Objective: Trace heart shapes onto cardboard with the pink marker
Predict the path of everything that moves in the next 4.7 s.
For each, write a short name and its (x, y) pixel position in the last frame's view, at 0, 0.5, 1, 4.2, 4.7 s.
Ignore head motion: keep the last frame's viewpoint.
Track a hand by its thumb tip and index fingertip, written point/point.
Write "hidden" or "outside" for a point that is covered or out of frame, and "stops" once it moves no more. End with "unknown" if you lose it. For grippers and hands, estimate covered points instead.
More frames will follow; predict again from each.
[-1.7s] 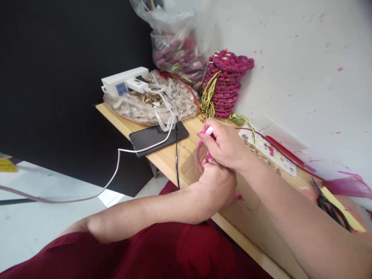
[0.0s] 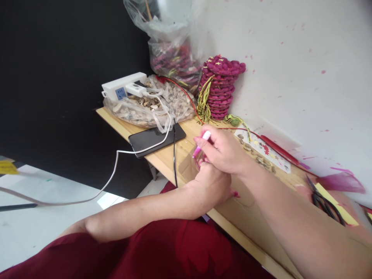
pink marker: (202, 143) (316, 180) (301, 199) outside outside
cardboard heart cutout: (201, 158) (220, 156) (220, 160) hidden hidden
long cardboard sheet with traced hearts: (251, 214) (251, 214) (251, 214) (271, 220) (276, 220)
left hand: (237, 189)/(221, 165) (216, 163)/(209, 158) (209, 169)/(209, 151) unknown
right hand: (197, 136)/(203, 142) (317, 184)/(309, 177) (284, 205)/(284, 194) outside outside

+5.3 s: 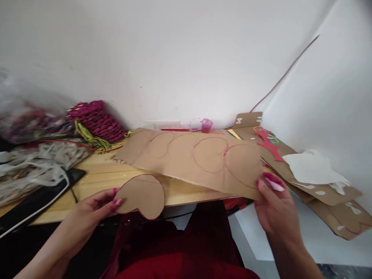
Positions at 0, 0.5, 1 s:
pink marker: (273, 184) (321, 191) (311, 198)
cardboard heart cutout: (141, 195) (150, 186) (146, 178)
long cardboard sheet with traced hearts: (192, 159) (229, 149) (204, 152)
left hand: (126, 203)/(124, 193) (136, 181)/(134, 174) (181, 168)/(183, 173)
right hand: (258, 179)/(266, 175) (301, 182)/(316, 184) (299, 189)/(305, 185)

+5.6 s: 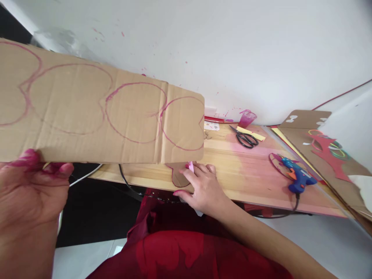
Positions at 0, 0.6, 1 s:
pink marker: (191, 167) (216, 171) outside
right hand: (175, 193)/(180, 174) (203, 187)/(205, 182) outside

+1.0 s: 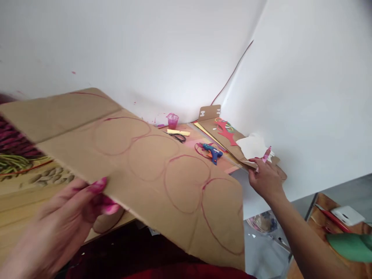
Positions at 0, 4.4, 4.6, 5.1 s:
pink marker: (265, 157) (155, 153) (147, 165) (144, 175)
cardboard heart cutout: (106, 222) (110, 206) (115, 205) (114, 204)
left hand: (108, 189)/(104, 184) (100, 209)/(88, 189) (108, 214)/(98, 185) (128, 220)/(114, 186)
right hand: (252, 169)/(250, 161) (145, 172)/(144, 161) (137, 188)/(134, 173) (138, 196)/(132, 181)

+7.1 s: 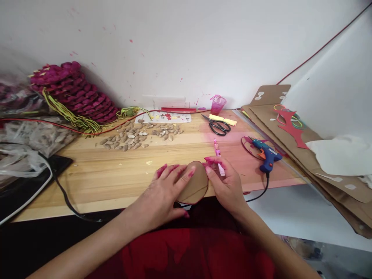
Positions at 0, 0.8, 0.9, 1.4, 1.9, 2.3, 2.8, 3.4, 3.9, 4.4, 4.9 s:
pink marker: (219, 157) (226, 158) (226, 158) (227, 157) (219, 157) (219, 157) (228, 96) (223, 102) stops
cardboard heart cutout: (194, 183) (177, 150) (183, 150) (187, 164) (188, 162) stops
flat yellow strip: (223, 119) (223, 119) (223, 119) (223, 119) (223, 119) (223, 119) (223, 119) (223, 119) (220, 119) (223, 119) (206, 105)
left hand: (185, 207)/(194, 167) (174, 153)/(178, 149) (179, 158)/(186, 151) (176, 181)/(179, 148) (177, 171)/(183, 146) (177, 152)/(180, 151) (174, 150)/(179, 151) (175, 149)/(177, 152) (174, 150)/(177, 153) (174, 151)/(177, 155) (177, 152)/(180, 155)
right hand: (208, 167)/(207, 161) (215, 164)/(214, 160) (216, 163)/(215, 159) (215, 163)/(215, 158) (209, 166)/(208, 159) (217, 161)/(210, 154) (237, 77)/(227, 90) (229, 101)/(231, 104) (230, 123)/(231, 124) (231, 122)/(235, 123) (214, 99)/(215, 100)

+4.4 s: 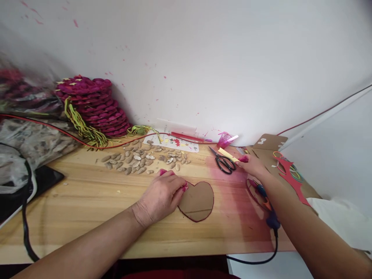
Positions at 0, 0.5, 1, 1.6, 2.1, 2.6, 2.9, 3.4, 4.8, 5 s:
flat yellow strip: (229, 156) (218, 143) (187, 131) (187, 133) (184, 132) stops
left hand: (182, 187)/(184, 191) (186, 190)/(188, 193) (184, 189)/(185, 194) (185, 190)/(186, 194) (185, 188)/(187, 191) (178, 183)/(188, 176) (182, 186)/(185, 173) (187, 191)/(185, 190) (182, 188)/(182, 185) (183, 188)/(183, 184)
right hand: (236, 161)/(240, 163) (227, 140)/(227, 140) (196, 132)/(194, 130) (202, 138)/(200, 136) (198, 136)/(197, 134) (223, 184)/(218, 182) (226, 209)/(220, 206) (225, 211)/(218, 209) (264, 210)/(256, 202) (290, 195)/(287, 190)

